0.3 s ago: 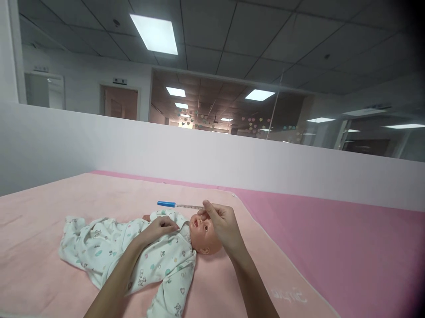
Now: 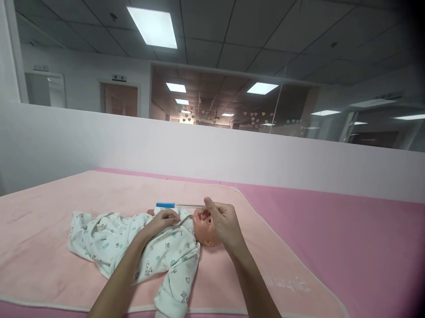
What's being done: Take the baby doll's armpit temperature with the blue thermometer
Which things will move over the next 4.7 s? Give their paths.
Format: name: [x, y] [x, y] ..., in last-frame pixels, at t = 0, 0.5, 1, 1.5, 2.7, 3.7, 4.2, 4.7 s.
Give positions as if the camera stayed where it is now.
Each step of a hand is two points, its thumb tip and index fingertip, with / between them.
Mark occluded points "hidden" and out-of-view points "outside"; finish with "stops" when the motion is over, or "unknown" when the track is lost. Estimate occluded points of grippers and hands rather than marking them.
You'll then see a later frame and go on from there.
blue-tipped thermometer: [179, 206] [221, 272] [228, 269] stops
left hand: [179, 220]/[181, 222] [179, 225]/[181, 225] [175, 214]/[174, 214] [178, 219]/[180, 217] [179, 224]/[180, 223] [179, 224]/[181, 222] [177, 219]/[179, 219] [172, 216]/[175, 214]
right hand: [206, 198]/[199, 215] [238, 268]/[235, 273] [175, 226]/[171, 226] [184, 226]/[175, 221] [182, 224]/[177, 219] [182, 224]/[178, 223] [183, 226]/[178, 222] [167, 229]/[161, 221]

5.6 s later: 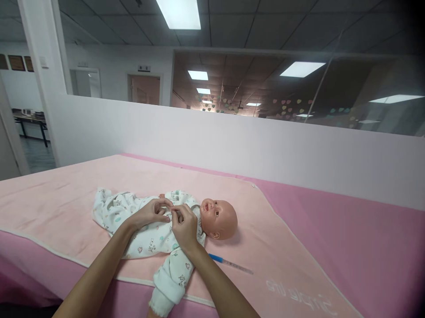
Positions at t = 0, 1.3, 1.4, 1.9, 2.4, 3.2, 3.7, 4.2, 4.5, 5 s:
left hand: [171, 218]/[173, 210] [173, 216]/[172, 215] [173, 216]/[173, 215] [173, 219]/[172, 217] [170, 221]/[172, 217] [171, 219]/[174, 217] [170, 219]/[172, 217] [170, 221]/[172, 221] [170, 222]/[171, 221] [170, 222]/[166, 219]

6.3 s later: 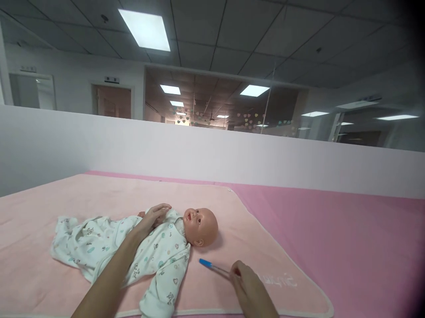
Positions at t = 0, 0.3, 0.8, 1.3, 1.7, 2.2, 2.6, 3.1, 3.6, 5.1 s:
blue-tipped thermometer: [220, 269] [242, 212] [199, 179] [200, 186] [203, 193] [215, 260] [213, 259] stops
left hand: [170, 208]/[172, 209] [165, 205]/[166, 205] [168, 206]/[168, 209] [168, 207]/[168, 209] [168, 207]/[167, 210] [172, 219]/[165, 227] [172, 225]/[170, 226] [171, 222]/[170, 222] [165, 224]/[173, 222] [165, 227]/[169, 218]
right hand: [232, 268]/[231, 277] [258, 194]/[263, 212] [207, 178]/[216, 182] [209, 180]/[221, 182] [212, 182]/[223, 187] [229, 241]/[232, 263] [227, 251]/[231, 260] [223, 256]/[223, 261] [166, 229]/[157, 220] [174, 224]/[164, 218]

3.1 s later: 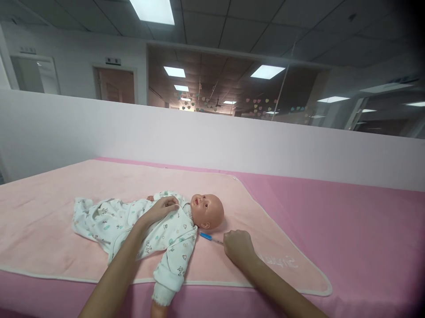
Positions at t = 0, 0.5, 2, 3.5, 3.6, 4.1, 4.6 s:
left hand: [180, 207]/[178, 207] [174, 209]/[181, 207] [174, 212]/[178, 203] [162, 212]/[164, 210] stops
right hand: [229, 239]/[228, 244] [175, 214]/[166, 205] [182, 209]/[173, 204] [161, 217]/[161, 215] [161, 218]/[161, 215] [160, 218]/[160, 219] [161, 218]/[160, 219]

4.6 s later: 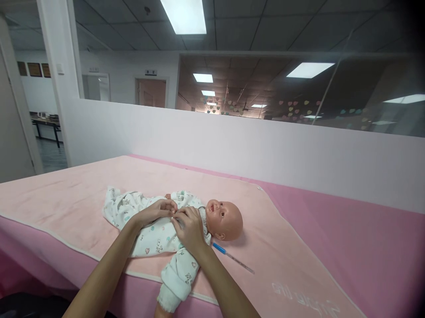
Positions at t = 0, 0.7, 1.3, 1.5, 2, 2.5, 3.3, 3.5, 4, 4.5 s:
left hand: [175, 215]/[176, 211] [174, 214]/[173, 211] [174, 213]/[172, 208] [174, 213]/[172, 208] [175, 213]/[171, 210] [174, 214]/[170, 210] [175, 215]/[170, 211] [174, 214]/[173, 208] [175, 215]/[176, 207] [192, 209]/[192, 208]
right hand: [174, 218]/[173, 219] [174, 216]/[174, 212] [176, 217]/[173, 217] [176, 217]/[174, 214] [177, 216]/[171, 217] [175, 215]/[171, 216] [174, 216]/[175, 211] [175, 215]/[177, 217] [177, 216]/[178, 220] [243, 264]/[241, 263]

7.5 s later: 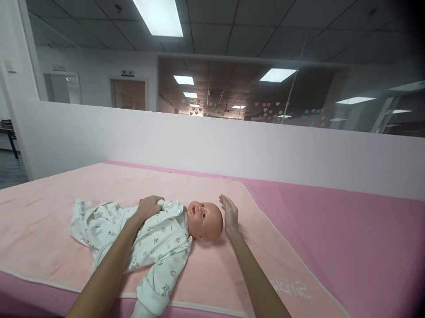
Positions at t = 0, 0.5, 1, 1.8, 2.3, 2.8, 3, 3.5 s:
left hand: [157, 208]/[164, 204] [157, 207]/[164, 202] [157, 207]/[164, 204] [157, 207]/[165, 202] [158, 207]/[166, 200] [167, 200]/[168, 193] [175, 210]/[176, 204] [178, 219]/[178, 216]
right hand: [220, 197]/[214, 197] [213, 199]/[210, 196] [212, 200]/[207, 202] [211, 201]/[207, 203] [215, 198]/[208, 200] [212, 200]/[207, 203] [212, 200]/[207, 203] [188, 202]/[190, 206]

